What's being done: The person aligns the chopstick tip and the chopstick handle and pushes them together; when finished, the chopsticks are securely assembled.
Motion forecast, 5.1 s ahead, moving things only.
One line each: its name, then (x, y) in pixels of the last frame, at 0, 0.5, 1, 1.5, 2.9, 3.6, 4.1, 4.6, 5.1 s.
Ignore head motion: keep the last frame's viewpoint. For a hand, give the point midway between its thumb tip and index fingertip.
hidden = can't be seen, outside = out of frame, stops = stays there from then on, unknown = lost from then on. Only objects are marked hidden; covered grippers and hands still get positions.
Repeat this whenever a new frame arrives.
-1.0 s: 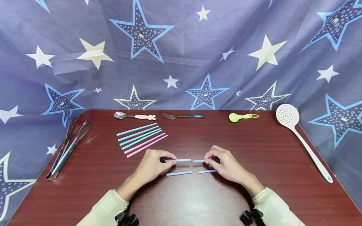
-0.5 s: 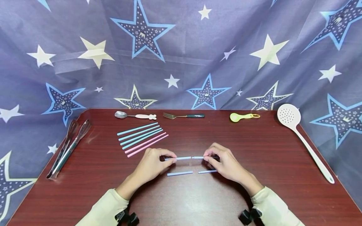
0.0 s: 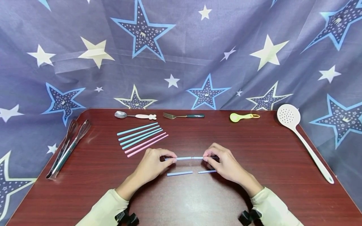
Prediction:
light blue chopstick handle: (178, 159) (179, 159) (179, 158) (180, 158) (147, 154) (142, 155) stops
light blue chopstick tip: (203, 158) (202, 158) (202, 157) (203, 157) (171, 147) (163, 145) stops
left hand: (173, 158) (174, 159) (175, 158) (175, 158) (144, 153) (137, 155) (138, 155) (137, 154) (159, 160)
right hand: (201, 158) (200, 158) (199, 158) (200, 157) (205, 167) (206, 172) stops

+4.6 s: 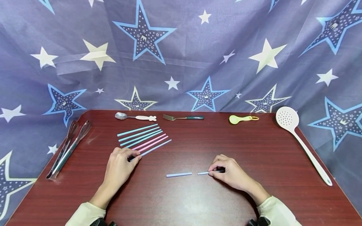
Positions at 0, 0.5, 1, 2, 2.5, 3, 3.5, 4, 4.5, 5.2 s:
light blue chopstick handle: (179, 175) (179, 175) (179, 175) (176, 164) (178, 159) (178, 160) (179, 160) (179, 160) (173, 161) (152, 159)
light blue chopstick tip: (209, 173) (209, 173) (209, 173) (208, 162) (203, 159) (202, 159) (202, 158) (201, 159) (196, 158) (177, 152)
left hand: (137, 155) (159, 160) (173, 172) (169, 163) (170, 159) (170, 160) (172, 160) (172, 161) (167, 162) (144, 160)
right hand: (205, 173) (205, 172) (205, 172) (205, 162) (200, 159) (199, 159) (199, 158) (198, 158) (194, 158) (183, 150)

